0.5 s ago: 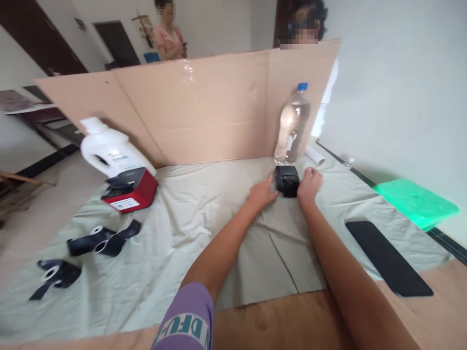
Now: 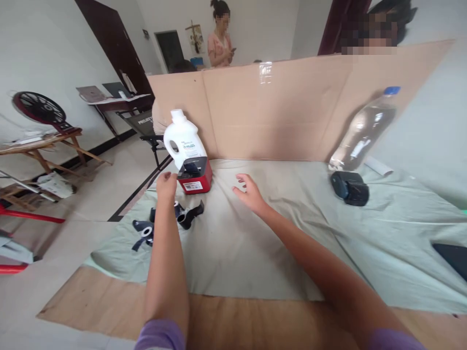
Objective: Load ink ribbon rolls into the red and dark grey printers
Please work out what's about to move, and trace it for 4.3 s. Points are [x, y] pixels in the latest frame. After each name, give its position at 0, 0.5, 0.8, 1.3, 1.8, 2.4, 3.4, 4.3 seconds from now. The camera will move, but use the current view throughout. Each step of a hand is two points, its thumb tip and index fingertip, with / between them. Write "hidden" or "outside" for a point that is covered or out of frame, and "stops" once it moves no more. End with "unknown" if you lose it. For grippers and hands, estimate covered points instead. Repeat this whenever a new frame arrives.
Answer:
red printer with black lid: [195, 176] [198, 173] [229, 164] [281, 209] [281, 212] stops
right hand: [233, 188]/[234, 176] [192, 183]/[209, 163] [225, 176]/[249, 152] [282, 231]/[302, 200] [283, 234]/[303, 203] unknown

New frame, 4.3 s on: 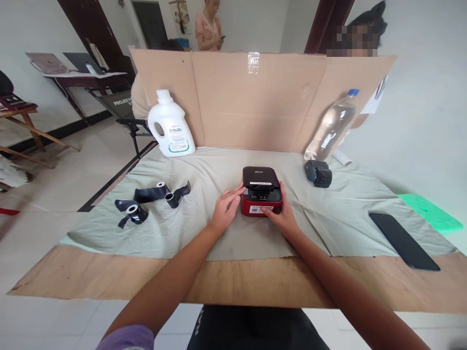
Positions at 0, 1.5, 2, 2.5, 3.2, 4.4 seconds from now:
red printer with black lid: [261, 192] [260, 191] [264, 178] [264, 179] [262, 185] [260, 190]
thin black ink ribbon roll: [172, 199] [172, 199] [172, 199] [172, 199] [183, 177] [260, 181]

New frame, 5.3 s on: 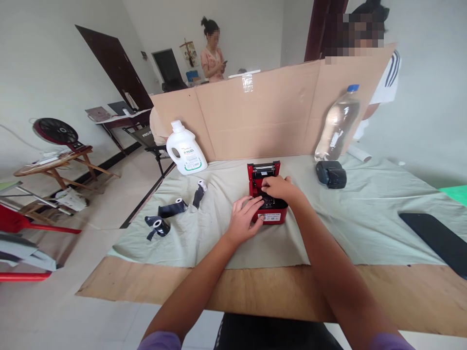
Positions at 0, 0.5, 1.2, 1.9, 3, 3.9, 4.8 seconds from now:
left hand: [262, 216]/[265, 202] [263, 217]/[266, 205] [254, 210]/[253, 194] [249, 208]/[250, 195] [249, 206]/[253, 196] [250, 207]/[256, 197] [255, 195]/[254, 180]
right hand: [264, 188]/[263, 191] [281, 161]/[277, 165] [282, 192]/[281, 178] [283, 189]/[281, 179] [283, 191]/[281, 180] [282, 191]/[279, 181] [281, 191]/[277, 180]

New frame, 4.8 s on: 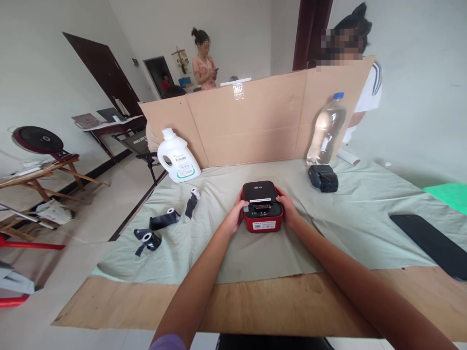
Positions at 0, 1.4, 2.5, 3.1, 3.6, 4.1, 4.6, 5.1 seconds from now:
dark grey printer: [323, 179] [323, 179] [323, 179] [323, 179] [323, 179] [323, 179] [318, 177] [256, 202]
red printer with black lid: [261, 206] [260, 207] [237, 198] [186, 185] stops
black ink ribbon roll with thick white core: [195, 193] [194, 209] [187, 227] stops
left hand: [249, 204]/[248, 187] [192, 209]/[193, 202] [221, 200]/[223, 190] [176, 185]/[178, 180] [194, 206]/[205, 210] [330, 317]/[373, 315] [276, 241]/[268, 249] [277, 248]/[270, 255]
right hand: [276, 199]/[271, 187] [277, 197]/[272, 188] [234, 215]/[243, 184] [184, 193]/[189, 171] [248, 197]/[248, 191] [350, 185]/[351, 183] [308, 180]/[327, 169] [248, 206]/[264, 184]

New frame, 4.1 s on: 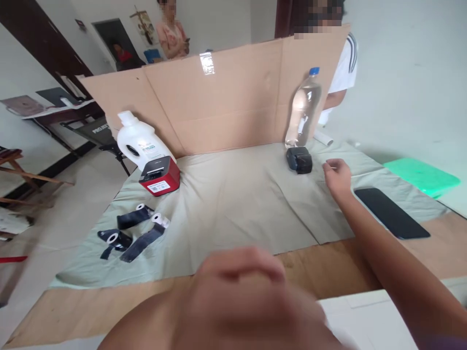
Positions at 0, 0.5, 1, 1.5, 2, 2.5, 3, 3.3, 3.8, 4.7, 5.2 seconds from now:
dark grey printer: [299, 160] [294, 158] [234, 188] [239, 191] [238, 190] [238, 190] [238, 190] [238, 189] [238, 187] stops
black ink ribbon roll with long tail: hidden hidden hidden hidden hidden hidden hidden [236, 184] [236, 180] [145, 196] [146, 215]
left hand: [284, 302]/[322, 296] [254, 224]/[247, 232] [254, 230]/[248, 238] [223, 187]/[224, 189] [227, 188]/[226, 187] [228, 187]/[227, 187] [228, 186]/[229, 176] [228, 173]/[227, 182] [234, 182]/[235, 180] [156, 199]/[149, 203] [153, 218]/[144, 220]
right hand: [322, 164]/[323, 162] [285, 161]/[303, 150] [226, 193]/[241, 169] [248, 177]/[247, 173] [247, 179]/[243, 176] stops

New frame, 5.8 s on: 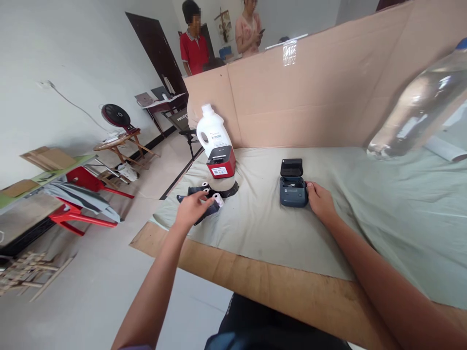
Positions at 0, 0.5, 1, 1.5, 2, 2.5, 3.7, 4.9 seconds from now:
dark grey printer: [293, 188] [293, 186] [293, 186] [293, 186] [293, 186] [293, 187] [292, 192] [402, 175]
black ink ribbon roll with thick white core: [217, 200] [249, 190] [288, 183] [292, 180] [291, 180] hidden hidden hidden
left hand: [211, 199]/[208, 195] [251, 194]/[251, 187] [279, 185]/[276, 172] [284, 185]/[281, 174] [284, 196]/[294, 192] [289, 205]/[299, 198] [289, 208]/[295, 190] [395, 193]/[389, 165]
right hand: [308, 184]/[302, 183] [283, 183]/[279, 179] [289, 184]/[279, 171] [290, 183]/[285, 178] [292, 178]/[286, 175] [298, 172]/[301, 159] [292, 186]/[295, 175] [436, 169]/[412, 167]

